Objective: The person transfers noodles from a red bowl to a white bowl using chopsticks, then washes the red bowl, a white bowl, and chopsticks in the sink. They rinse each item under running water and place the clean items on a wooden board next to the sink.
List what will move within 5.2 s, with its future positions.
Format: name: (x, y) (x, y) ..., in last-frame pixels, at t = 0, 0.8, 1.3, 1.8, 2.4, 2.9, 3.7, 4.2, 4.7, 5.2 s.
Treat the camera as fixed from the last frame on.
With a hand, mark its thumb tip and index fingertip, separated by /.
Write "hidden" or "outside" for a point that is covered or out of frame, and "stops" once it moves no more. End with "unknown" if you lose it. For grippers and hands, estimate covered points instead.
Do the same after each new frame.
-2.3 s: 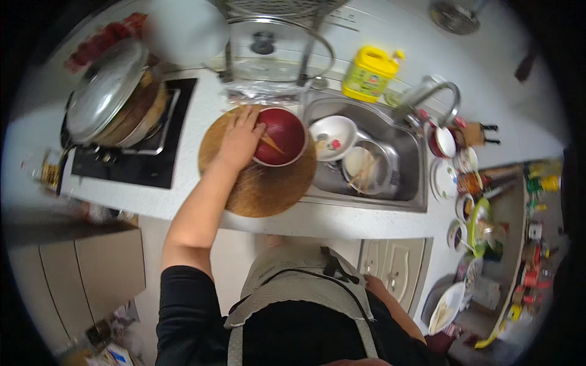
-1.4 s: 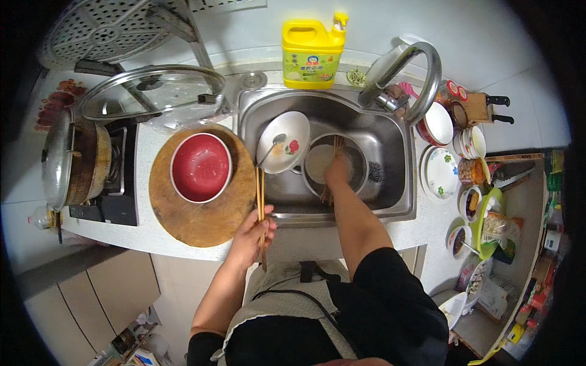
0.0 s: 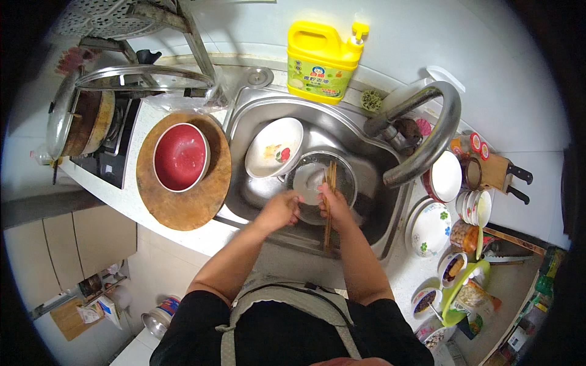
pair of wooden chopsticks: hidden hidden hidden hidden outside outside outside outside (149, 365) hidden
left hand: (294, 196)/(299, 199) (244, 229)/(240, 226) (255, 233)/(252, 228) (308, 219)/(309, 209) (258, 282)/(260, 265) (166, 329)/(158, 317) outside outside outside outside
right hand: (321, 188)/(319, 191) (331, 177)/(336, 170) (332, 166)/(337, 160) (319, 165)/(322, 155) (330, 176)/(318, 172) (176, 222)/(173, 205) (151, 349)/(149, 344) outside (152, 356)/(154, 357) outside

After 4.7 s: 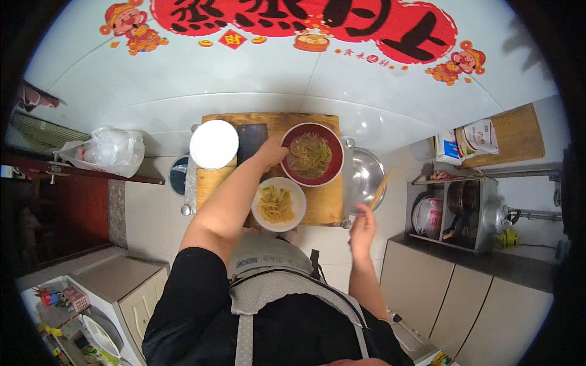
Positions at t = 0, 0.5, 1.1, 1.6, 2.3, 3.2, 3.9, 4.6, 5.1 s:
red bowl with white outside: (311, 155) (293, 147) (216, 179) (217, 180) (234, 168) (227, 175) (225, 175) (222, 174) (208, 175)
white bowl with noodles: (278, 204) (280, 206) (294, 180) (304, 148) stops
pair of wooden chopsticks: (376, 197) hidden hidden (361, 159) (373, 227) (347, 189) (359, 197) (334, 187) (330, 180)
left hand: (290, 152)/(297, 144) (257, 162)/(256, 134) (195, 207)/(191, 179) (200, 208)/(196, 180) (215, 196)/(209, 168) (212, 204)/(205, 177) (212, 202)/(205, 178) (208, 204)/(201, 177) (200, 207)/(192, 181)
right hand: (361, 215)/(359, 207) (301, 213)/(307, 201) (316, 187)/(320, 175) (346, 165)/(347, 160) (381, 216)/(367, 210) (346, 177)/(344, 182) (364, 186)/(356, 189) (324, 186)/(328, 177) (331, 191)/(334, 187)

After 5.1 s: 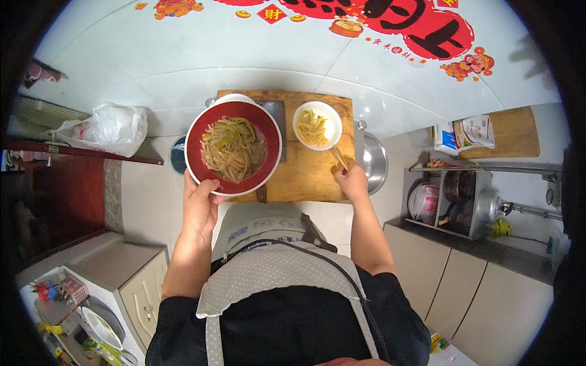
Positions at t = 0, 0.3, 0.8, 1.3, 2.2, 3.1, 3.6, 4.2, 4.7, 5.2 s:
red bowl with white outside: (233, 147) (196, 161) (123, 255) (138, 277) (251, 131) (290, 115) (290, 114) (291, 111) (292, 108) (283, 109)
pair of wooden chopsticks: (340, 158) (317, 162) (151, 147) (143, 148) (287, 182) (351, 155) (343, 139) (355, 138) (315, 132) (312, 124)
left hand: (215, 183)/(205, 156) (184, 200)/(173, 177) (136, 279)/(124, 272) (150, 296)/(141, 292) (233, 155)/(219, 138) (271, 127)/(259, 96) (270, 127)/(259, 96) (270, 122)/(262, 90) (268, 123)/(262, 89) (261, 124)/(253, 90)
right hand: (339, 169)/(342, 165) (312, 168)/(313, 160) (163, 153)/(166, 148) (149, 151)/(155, 146) (288, 191)/(283, 177) (343, 147)/(343, 142) (331, 125)/(330, 124) (351, 132)/(348, 131) (326, 138)/(327, 135) (316, 139)/(318, 134)

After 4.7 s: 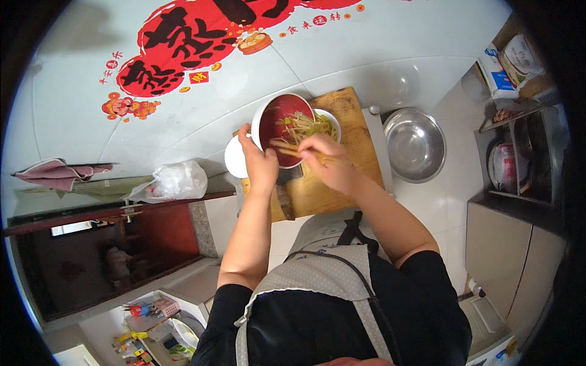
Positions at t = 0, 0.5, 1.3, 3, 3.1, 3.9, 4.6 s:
pair of wooden chopsticks: (295, 149) (291, 142) (303, 142) (321, 134) (324, 135) (337, 147) (335, 158)
right hand: (310, 150)/(310, 147) (302, 154)/(301, 149) (295, 142)/(291, 137) (317, 129)/(313, 127) (315, 129)/(312, 127) (324, 138)/(321, 136) (322, 149)/(318, 143)

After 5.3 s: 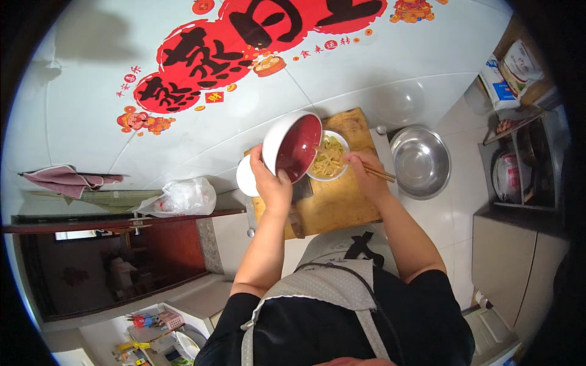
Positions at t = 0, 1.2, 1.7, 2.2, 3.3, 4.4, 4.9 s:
red bowl with white outside: (293, 146) (294, 148) (299, 148) (304, 146) (278, 163) (208, 229) (208, 284)
white bowl with noodles: (328, 156) (328, 156) (328, 156) (328, 156) (328, 156) (328, 156) (335, 147)
pair of wooden chopsticks: (366, 168) (344, 176) (352, 178) (349, 181) (360, 191) (401, 154) (360, 129)
left hand: (276, 171)/(259, 145) (278, 173)/(260, 147) (283, 174)/(267, 148) (283, 173)/(269, 145) (264, 186)/(268, 175) (211, 256)/(215, 238) (218, 305)/(217, 291)
right hand: (352, 157)/(346, 155) (335, 171)/(332, 169) (347, 175)/(339, 170) (345, 178)/(338, 172) (347, 182)/(345, 173) (395, 141)/(390, 148) (358, 141)/(363, 138)

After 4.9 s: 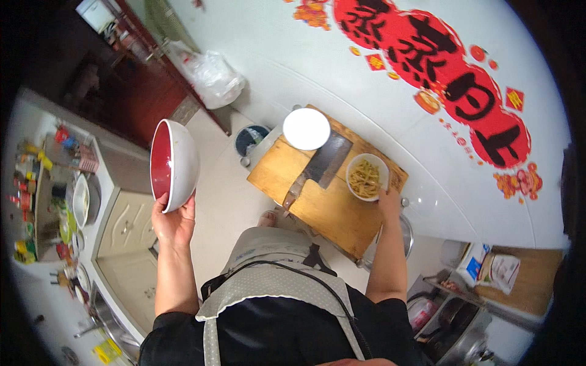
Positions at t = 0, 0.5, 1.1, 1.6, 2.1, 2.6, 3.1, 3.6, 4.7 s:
red bowl with white outside: (174, 166) (140, 204) (111, 259) (125, 299) (128, 335) (121, 349) (122, 354) outside outside
white bowl with noodles: (367, 177) (382, 176) hidden hidden hidden hidden hidden hidden hidden
empty small white bowl: (307, 129) (307, 129) (305, 131) (233, 134) (114, 223) (99, 301) (103, 312) (116, 313) (111, 313)
pair of wooden chopsticks: (389, 185) (405, 175) hidden hidden hidden (90, 287) (95, 303) (110, 306) (104, 300)
left hand: (164, 194)/(173, 180) (143, 228)/(148, 217) (120, 274)/(125, 268) (136, 309)/(139, 304) (137, 338)/(141, 341) (131, 353)/(132, 362) (136, 356)/(139, 365) outside (130, 328)/(133, 328)
right hand: (380, 189)/(383, 191) (393, 179)/(400, 178) (344, 129)/(344, 134) (283, 122)/(289, 115) (127, 200)/(123, 191) (92, 293)/(90, 290) (99, 308)/(98, 312) (109, 305)/(109, 302) (107, 304)/(107, 309)

